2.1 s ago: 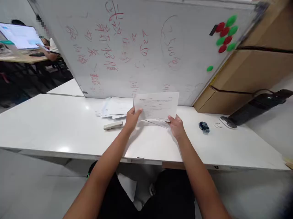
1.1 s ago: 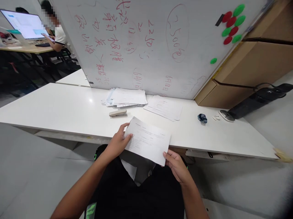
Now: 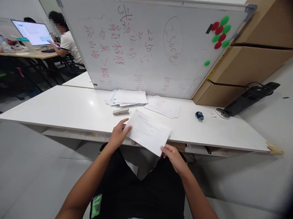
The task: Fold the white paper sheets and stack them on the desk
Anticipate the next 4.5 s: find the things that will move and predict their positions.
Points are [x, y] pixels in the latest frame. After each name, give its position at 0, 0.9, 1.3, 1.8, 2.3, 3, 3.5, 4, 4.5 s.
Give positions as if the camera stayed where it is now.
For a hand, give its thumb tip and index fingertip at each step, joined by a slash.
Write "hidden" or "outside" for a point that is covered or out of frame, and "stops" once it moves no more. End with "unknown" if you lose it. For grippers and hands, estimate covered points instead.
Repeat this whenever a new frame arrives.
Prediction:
white printed paper sheets: [149, 132] [147, 136] [149, 137] [150, 135] [148, 132] [150, 139] [146, 142] [151, 126] [150, 119]
left hand: [131, 127]/[128, 119] [152, 153]/[154, 142] [143, 136]/[144, 130] [140, 129]/[141, 125] [127, 122]/[128, 118] [142, 148]/[147, 139] [130, 151]/[125, 137] [132, 131]/[134, 127] [139, 124]/[141, 125]
right hand: [160, 146]/[157, 150] [157, 149]/[158, 156] [157, 151]/[158, 157] [157, 151]/[158, 157] [160, 150]/[157, 148] [172, 144]/[159, 143] [158, 148]/[155, 144] [158, 137]/[157, 133] [156, 128]/[156, 125]

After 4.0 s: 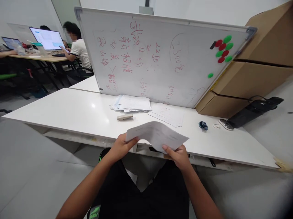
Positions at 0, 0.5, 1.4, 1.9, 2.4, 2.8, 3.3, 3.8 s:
white printed paper sheets: [156, 134] [155, 127] [150, 124] stops
left hand: [137, 138]/[139, 133] [144, 131]/[145, 131] [127, 113]/[127, 111] [127, 114]/[127, 111] [127, 115]/[128, 113] [128, 114]/[128, 113] stops
right hand: [163, 146]/[162, 141] [160, 136]/[161, 133] [159, 126]/[158, 124] stops

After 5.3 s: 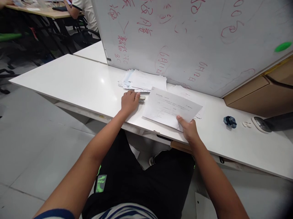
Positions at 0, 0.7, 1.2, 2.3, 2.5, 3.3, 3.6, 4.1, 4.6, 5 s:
white printed paper sheets: [170, 109] [170, 106] hidden [150, 81] stops
white paper sheets with red stamp: [185, 93] [185, 93] [185, 93] [194, 102] [195, 101] [188, 97] [167, 132] [158, 143] [173, 140] [165, 136]
left hand: [139, 93]/[138, 96] [139, 94]/[138, 98] [139, 94]/[138, 99] [137, 92]/[133, 98] [136, 92]/[133, 97] [141, 95]/[139, 96] [143, 130]/[151, 135] [138, 143]/[139, 145] [154, 126]/[150, 116] [168, 153]/[168, 134]

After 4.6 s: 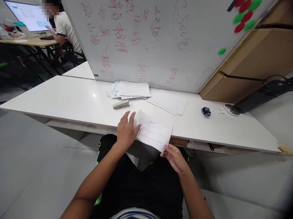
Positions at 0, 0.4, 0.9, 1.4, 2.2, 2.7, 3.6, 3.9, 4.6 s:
white paper sheets with red stamp: [152, 131] [148, 130] [148, 130] [148, 130] [149, 125] [146, 123] [150, 136] [142, 138] [148, 118]
left hand: [141, 125]/[136, 117] [157, 147]/[156, 131] [157, 148]/[156, 131] [157, 149]/[156, 131] [144, 120]/[145, 125] [134, 117]/[136, 118] [138, 139]/[140, 132] [125, 139]/[127, 134] [140, 121]/[142, 121]
right hand: [165, 145]/[161, 146] [165, 143]/[162, 144] [162, 150]/[157, 147] [161, 150]/[157, 148] [159, 149]/[157, 153] [169, 149]/[160, 143] [162, 141]/[156, 137] [159, 143]/[155, 139] [160, 128]/[160, 126]

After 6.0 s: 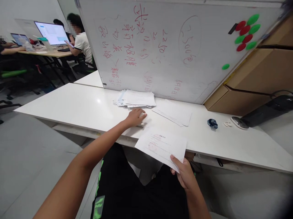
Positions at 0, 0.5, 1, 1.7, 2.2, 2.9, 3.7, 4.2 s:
white paper sheets with red stamp: [162, 145] [156, 141] [156, 139] [154, 143] [152, 143] [151, 143] stops
right hand: [170, 153]/[169, 155] [166, 151]/[165, 153] [165, 151]/[164, 152] [158, 157]/[158, 154] [156, 158]/[156, 152] [154, 156]/[155, 151] [151, 158]/[150, 153] [151, 158]/[148, 155]

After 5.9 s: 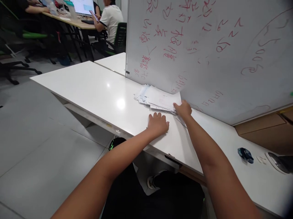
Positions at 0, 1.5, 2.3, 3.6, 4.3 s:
white paper sheets: [204, 123] [204, 123] [202, 133] [192, 152] [198, 159]
beige stapler: [157, 128] [161, 122] [162, 122] [164, 126] [164, 126]
left hand: [169, 122]/[164, 119] [168, 113]/[165, 114] [168, 113]/[165, 113] [187, 171]/[190, 159] [179, 152]/[177, 152]
right hand: [174, 102]/[179, 103] [188, 124]/[191, 124] [196, 129]/[193, 130] [213, 176]/[199, 172] [206, 179]/[199, 179]

